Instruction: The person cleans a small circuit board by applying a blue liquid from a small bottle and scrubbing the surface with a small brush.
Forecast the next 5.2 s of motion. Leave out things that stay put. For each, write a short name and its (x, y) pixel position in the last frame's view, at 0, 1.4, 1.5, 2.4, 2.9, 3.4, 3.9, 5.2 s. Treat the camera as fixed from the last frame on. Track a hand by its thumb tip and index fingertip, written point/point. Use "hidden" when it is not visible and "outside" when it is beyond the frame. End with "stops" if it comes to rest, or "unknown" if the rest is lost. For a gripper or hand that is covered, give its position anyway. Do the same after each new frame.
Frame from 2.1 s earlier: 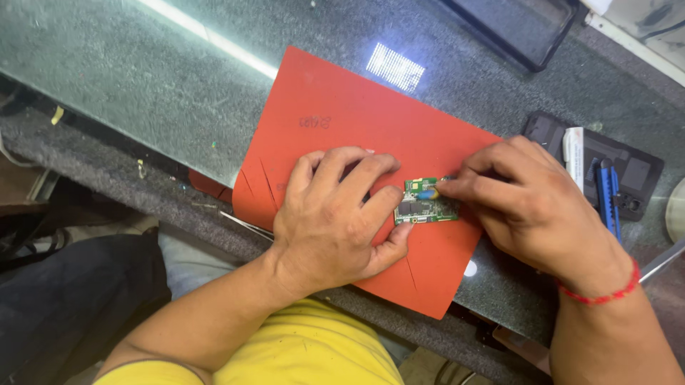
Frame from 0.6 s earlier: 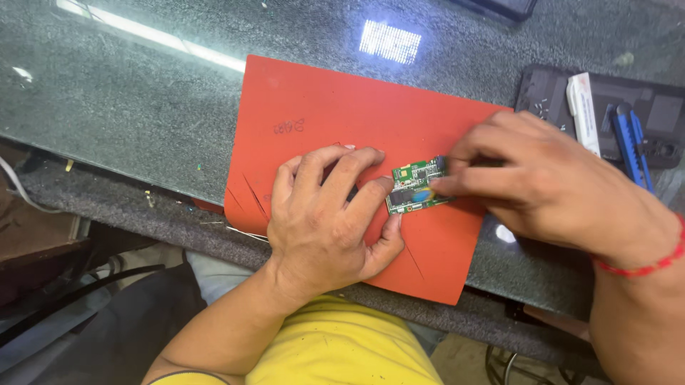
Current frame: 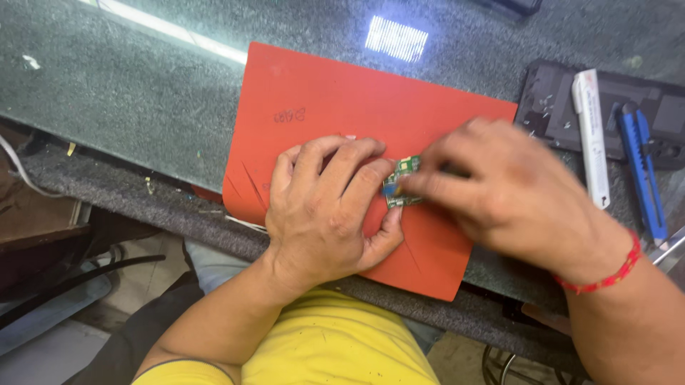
small green circuit board: (405, 176) (414, 185) (421, 184) (423, 184) (410, 184) (410, 187) (403, 182) (410, 174)
small blue and yellow brush: (393, 189) (413, 201) (427, 178) (425, 158) (421, 151) (412, 157) (417, 171) (442, 164)
left hand: (393, 209)/(385, 162) (393, 212)/(386, 176) (395, 213)/(387, 175) (398, 207)/(386, 174) (398, 214)/(376, 178) (402, 216)/(384, 169) (402, 221)/(383, 168) (400, 211)/(382, 162)
right hand: (445, 199)/(410, 188) (456, 213)/(429, 199) (469, 187)/(445, 175) (464, 161)/(451, 148) (446, 158)/(442, 140) (465, 158)/(416, 153) (459, 177)/(422, 173) (478, 163)/(455, 159)

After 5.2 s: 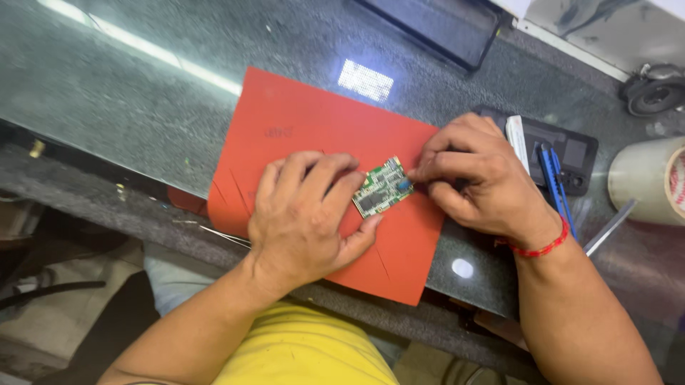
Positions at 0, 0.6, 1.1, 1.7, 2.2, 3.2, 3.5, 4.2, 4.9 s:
small blue and yellow brush: (407, 183) (372, 195) (373, 192) (405, 178) (386, 189) (366, 208) (383, 193) (386, 218) (384, 223)
right hand: (435, 184)/(418, 179) (402, 199)/(383, 195) (407, 196)/(387, 194) (425, 178)/(411, 172) (419, 192)/(393, 185) (411, 215)/(377, 209) (416, 191)/(391, 187) (423, 218)/(401, 217) (425, 221)/(396, 219)

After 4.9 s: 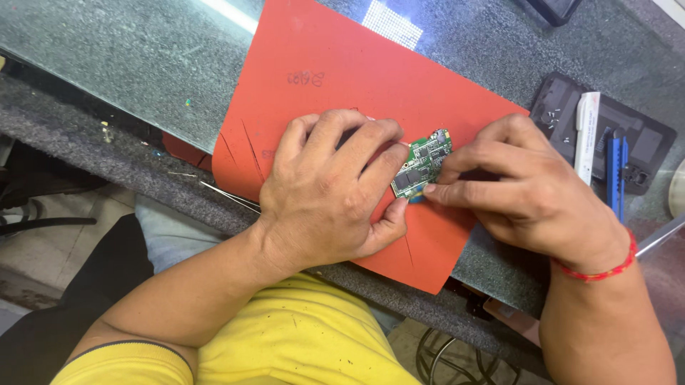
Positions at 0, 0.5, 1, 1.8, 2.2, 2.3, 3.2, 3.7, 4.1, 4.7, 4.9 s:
small green circuit board: (422, 164) (424, 159) (428, 159) (429, 160) (429, 161) (431, 160) (432, 161) (436, 159) (439, 160) stops
small blue and yellow brush: (418, 197) (424, 191) (432, 186) (446, 175) (420, 196) (447, 173) (422, 197) (429, 192) (445, 181) (439, 188) (426, 196)
left hand: (399, 197)/(397, 145) (396, 198)/(398, 143) (398, 198)/(402, 142) (394, 196)/(401, 145) (397, 196)/(403, 140) (397, 196)/(403, 144) (400, 197)/(408, 140) (402, 196)/(412, 139) (406, 196)/(416, 138) stops
right hand: (467, 201)/(437, 195) (481, 197)/(442, 188) (483, 189)/(446, 181) (491, 176)/(464, 165) (475, 201)/(440, 194) (495, 175)/(464, 164) (490, 213)/(444, 193) (492, 201)/(447, 188) (501, 198)/(456, 180) (497, 203)/(459, 182) (497, 217)/(450, 192)

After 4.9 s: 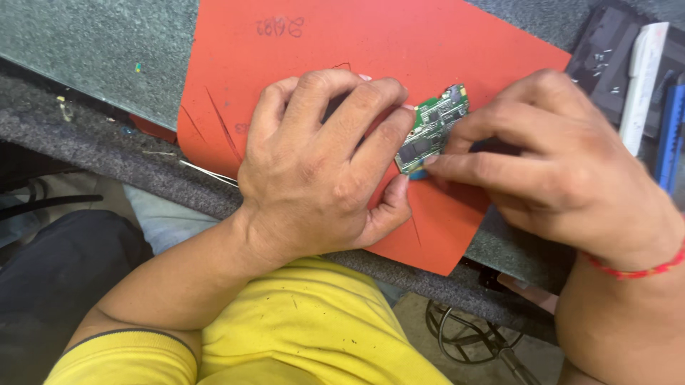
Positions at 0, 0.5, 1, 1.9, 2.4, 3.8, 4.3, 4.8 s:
small green circuit board: (432, 129) (435, 125) (439, 126) (442, 113) (443, 124) (409, 130) (384, 126) (392, 127)
small blue and yellow brush: (422, 173) (419, 144) (440, 108) (428, 136) (516, 51) (496, 109) (485, 83) (448, 73)
left hand: (397, 172)/(401, 106) (412, 169)/(404, 106) (414, 167)/(410, 102) (415, 167)/(411, 104) (427, 170)/(409, 85) (370, 166)/(369, 101) (377, 138)/(366, 68) (426, 169)/(374, 56)
right hand: (501, 189)/(446, 167) (477, 148)/(449, 141) (491, 104)/(458, 101) (488, 141)/(453, 132) (527, 68)/(532, 36) (437, 179)/(457, 92) (496, 91)/(468, 74) (486, 79)/(448, 54)

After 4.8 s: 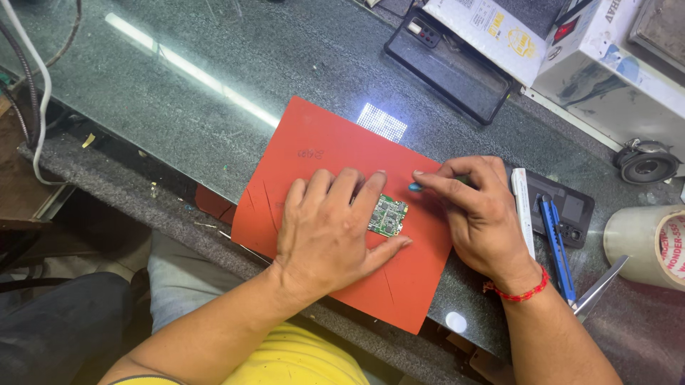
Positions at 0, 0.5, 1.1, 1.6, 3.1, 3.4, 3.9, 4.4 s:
small green circuit board: (384, 215) (385, 221) (394, 231) (393, 230) (394, 229) (393, 228) (389, 225) (395, 221)
small blue and yellow brush: (420, 187) (417, 191) (392, 217) (390, 210) (387, 210) (387, 218) (376, 235) (400, 238)
left hand: (405, 245)/(375, 173) (392, 261)/(361, 177) (390, 263)/(382, 202) (390, 262)/(376, 199) (391, 256)/(384, 191) (393, 256)/(385, 189) (392, 253)/(386, 193) (388, 251)/(390, 191)
right hand: (443, 193)/(419, 177) (438, 195)/(421, 183) (428, 222)/(400, 214) (416, 220)/(398, 208) (408, 213)/(398, 207) (412, 228)/(396, 222) (407, 244)/(388, 238) (428, 243)/(412, 238)

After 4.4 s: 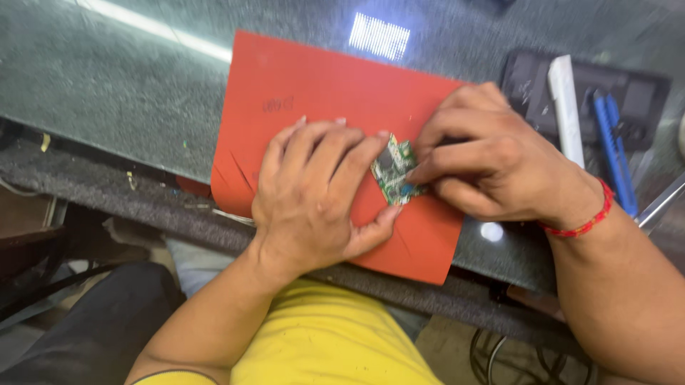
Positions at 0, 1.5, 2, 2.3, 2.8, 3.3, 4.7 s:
small green circuit board: (396, 170) (396, 186) (393, 196) (393, 191) (395, 183) (393, 180) (395, 208)
small blue and yellow brush: (409, 187) (387, 171) (377, 188) (378, 180) (379, 171) (401, 189) (423, 167)
left hand: (395, 207)/(381, 134) (396, 212)/(380, 142) (394, 216)/(377, 142) (394, 214)/(377, 140) (392, 210)/(371, 131) (393, 209)/(377, 142) (375, 238)/(363, 187)
right hand: (444, 185)/(423, 184) (417, 170)/(393, 165) (414, 190)/(389, 186) (413, 171)/(388, 176) (417, 166)/(391, 166) (445, 184)/(419, 188) (450, 163)/(431, 158)

